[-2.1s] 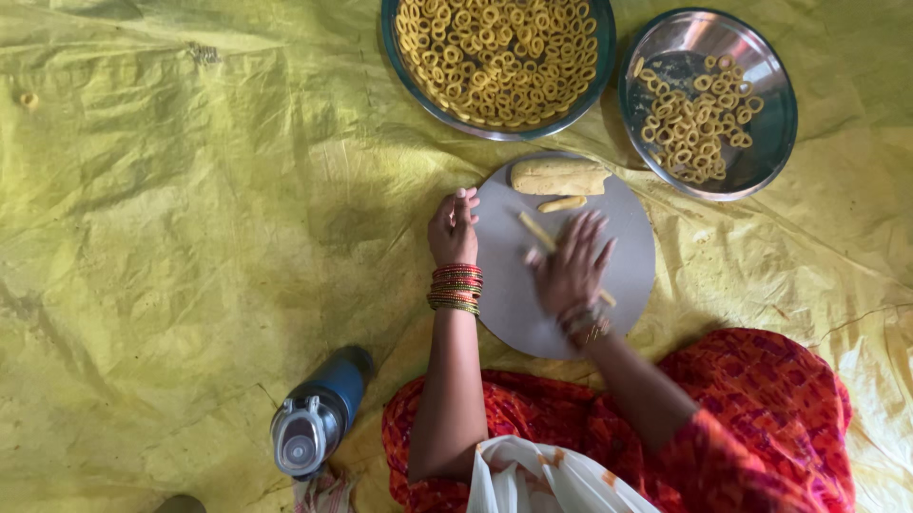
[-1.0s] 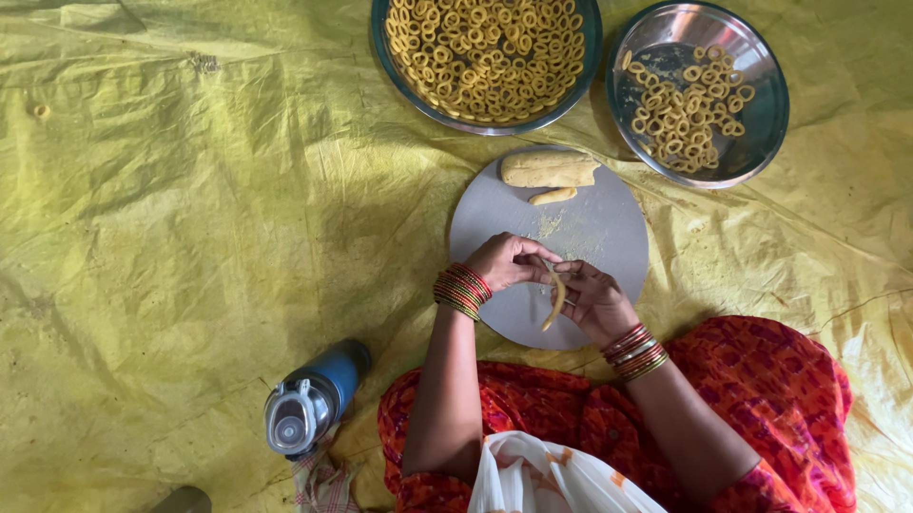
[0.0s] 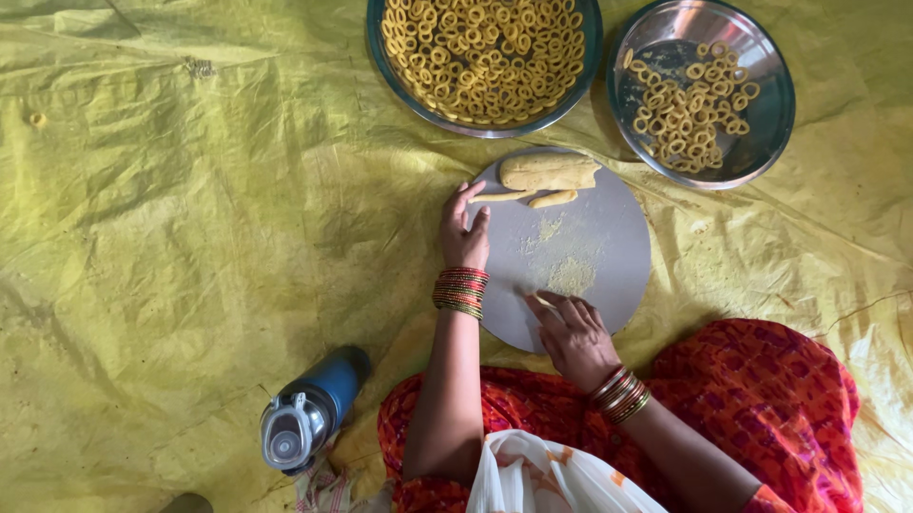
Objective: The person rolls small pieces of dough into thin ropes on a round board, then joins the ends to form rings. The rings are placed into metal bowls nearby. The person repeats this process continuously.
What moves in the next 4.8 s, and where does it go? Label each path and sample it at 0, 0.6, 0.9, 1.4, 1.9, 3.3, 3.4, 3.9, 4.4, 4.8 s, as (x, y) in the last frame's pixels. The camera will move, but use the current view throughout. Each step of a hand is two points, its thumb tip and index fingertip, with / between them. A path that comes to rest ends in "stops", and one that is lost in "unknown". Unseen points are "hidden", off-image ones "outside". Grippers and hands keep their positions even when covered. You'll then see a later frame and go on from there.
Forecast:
long thin dough rope: (546, 304) (538, 305) (543, 294) (551, 277) (570, 253) (538, 308) (550, 297) (553, 262) (552, 269) (551, 306)
left hand: (487, 208)/(481, 181) (471, 198)/(469, 187) (468, 197)/(470, 187) (465, 200)/(467, 190) (463, 200)/(465, 191) (457, 200)/(460, 192) (459, 199)/(462, 192) (459, 198)/(462, 192) (455, 199)/(457, 190) (452, 201)/(455, 193)
right hand: (545, 329)/(530, 295) (523, 312)/(534, 273) (512, 318)/(515, 299) (592, 300)/(593, 281) (543, 243)/(596, 208) (572, 324)/(566, 313) (590, 320)/(580, 294) (483, 293)/(511, 227) (486, 310)/(509, 244) (513, 390)/(526, 315)

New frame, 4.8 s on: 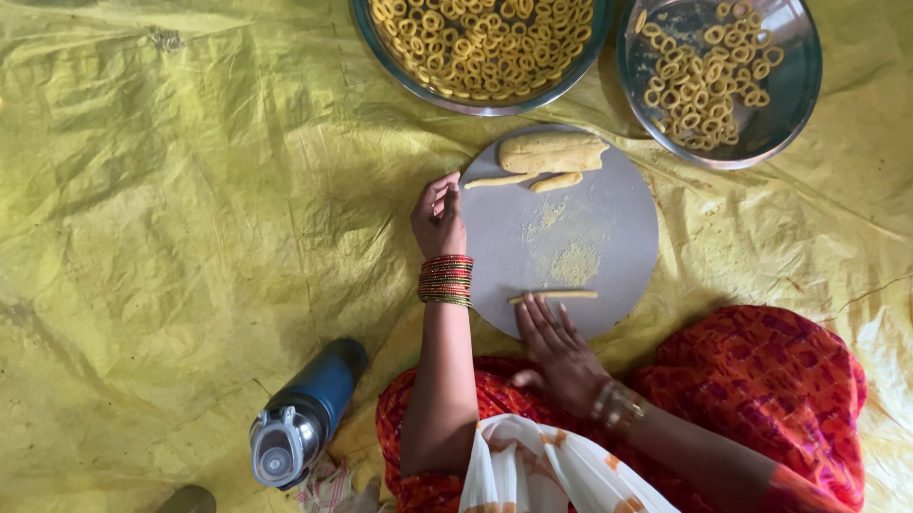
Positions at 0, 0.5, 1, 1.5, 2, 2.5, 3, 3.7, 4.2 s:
long thin dough rope: (553, 295) (552, 265) (555, 247) (556, 247) (559, 252) (557, 278) (552, 279) (561, 269) (569, 264)
right hand: (513, 380)/(528, 304) (521, 274)/(570, 213) (539, 237)/(588, 191) (549, 237)/(595, 187) (560, 247)/(600, 194) (549, 317)/(588, 258) (549, 328)/(591, 269) (548, 351)/(580, 290) (484, 272)/(523, 212)

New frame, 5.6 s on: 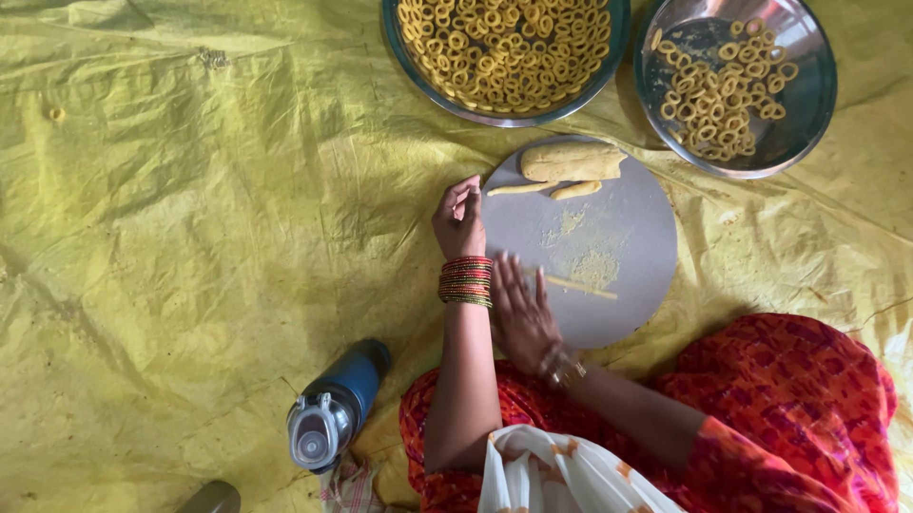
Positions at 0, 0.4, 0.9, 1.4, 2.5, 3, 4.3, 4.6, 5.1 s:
long thin dough rope: (559, 282) (561, 267) (566, 257) (564, 249) (580, 225) (569, 261) (579, 262) (592, 240) (591, 240)
right hand: (488, 311)/(497, 257) (508, 255)/(550, 204) (520, 241)/(566, 192) (528, 253)/(574, 205) (555, 233)/(605, 185) (550, 263)/(589, 211) (586, 310)/(628, 257) (603, 246)/(649, 205) (602, 250)/(644, 208)

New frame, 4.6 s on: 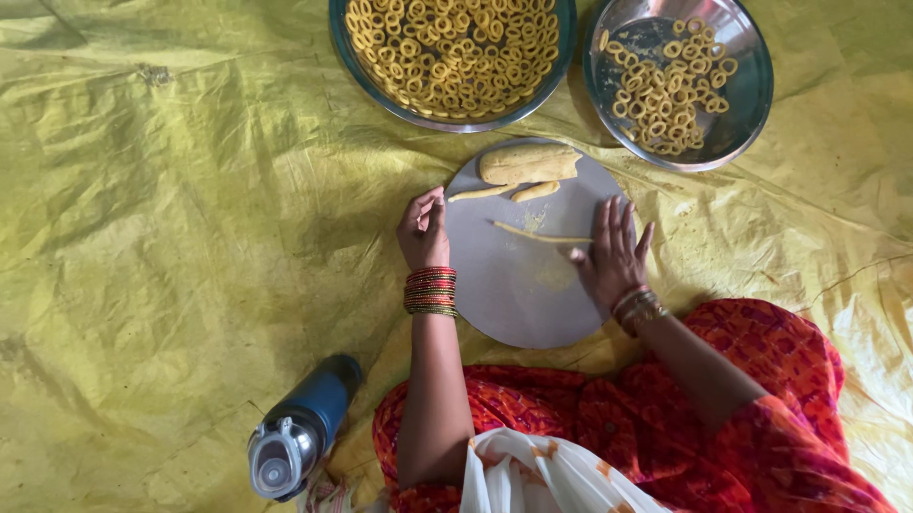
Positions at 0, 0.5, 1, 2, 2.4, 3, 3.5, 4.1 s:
long thin dough rope: (556, 239) (555, 239) (549, 280) (544, 256) (523, 294) (506, 278) (498, 278) (507, 285)
left hand: (438, 197)/(439, 190) (437, 197)/(437, 189) (435, 196)/(437, 187) (431, 189)/(433, 181) (430, 203)/(428, 203) (464, 273)/(464, 274) (462, 267)/(462, 259) (475, 276)/(472, 268)
right hand: (566, 245)/(608, 202) (565, 248)/(604, 205) (622, 321)/(628, 267) (453, 266)/(484, 206) (492, 307)/(496, 258) (524, 293)/(518, 269) (507, 295)/(505, 282) (502, 305)/(496, 287)

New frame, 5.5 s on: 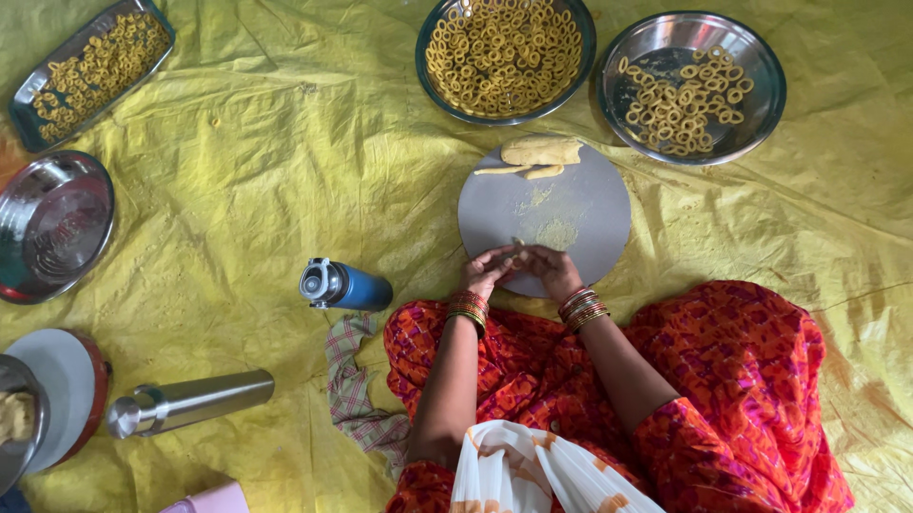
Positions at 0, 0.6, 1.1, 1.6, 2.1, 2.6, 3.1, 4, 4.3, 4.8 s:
long thin dough rope: (525, 252) (540, 266) (533, 261) (540, 257) (528, 254) (527, 260) (552, 243) (551, 235) (554, 238) (560, 242)
small dough ring: (516, 254) (615, 165) (609, 95) stops
small dough ring: hidden hidden hidden hidden hidden hidden (509, 268) (528, 263) (545, 243) hidden
right hand: (530, 261)/(517, 245) (621, 163)/(628, 148) (527, 266)/(535, 254) (543, 247)/(536, 245) (542, 259)/(535, 253) (523, 264)/(518, 257) (548, 245)/(543, 245) (538, 263)/(529, 258) (556, 241)/(551, 232) (573, 249)/(579, 236)

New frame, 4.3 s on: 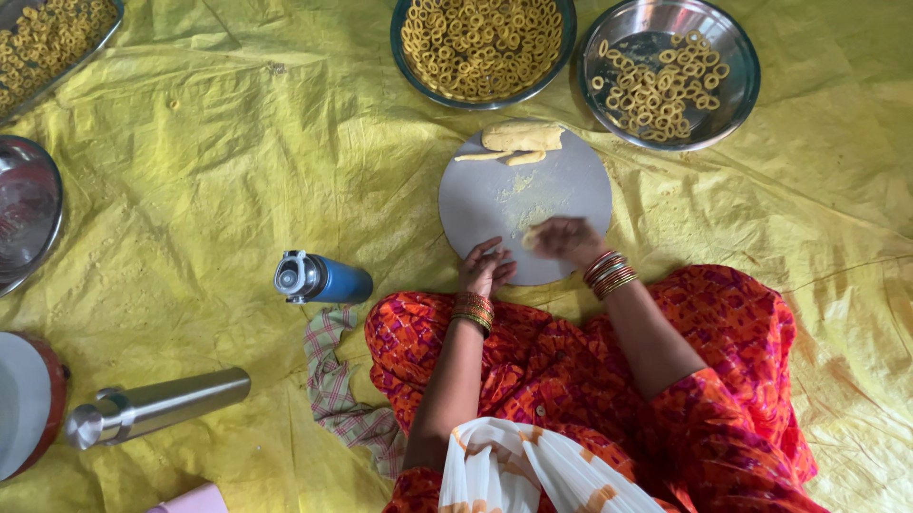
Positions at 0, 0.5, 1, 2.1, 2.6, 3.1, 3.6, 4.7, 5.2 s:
long thin dough rope: (542, 233) (547, 237) (534, 256) (513, 266) (519, 265) (526, 266) (529, 263) hidden hidden
short tapered dough rope: (481, 155) (481, 155) (481, 155) (481, 155) (481, 155) (481, 155) (481, 155) (480, 167) (486, 209)
left hand: (499, 249)/(499, 240) (507, 255)/(508, 248) (522, 265)/(527, 257) (513, 255)/(516, 252) (523, 268)/(521, 246) (524, 267)/(526, 253) (521, 257)/(523, 239) (517, 253)/(521, 251) (502, 247)/(504, 247)
right hand: (544, 236)/(539, 226) (560, 244)/(566, 230) (551, 258)/(546, 254) (521, 268)/(515, 261) (532, 268)/(526, 260) (536, 270)/(528, 260) (537, 264)/(532, 258) (488, 174)/(482, 162) (497, 216)/(476, 206)

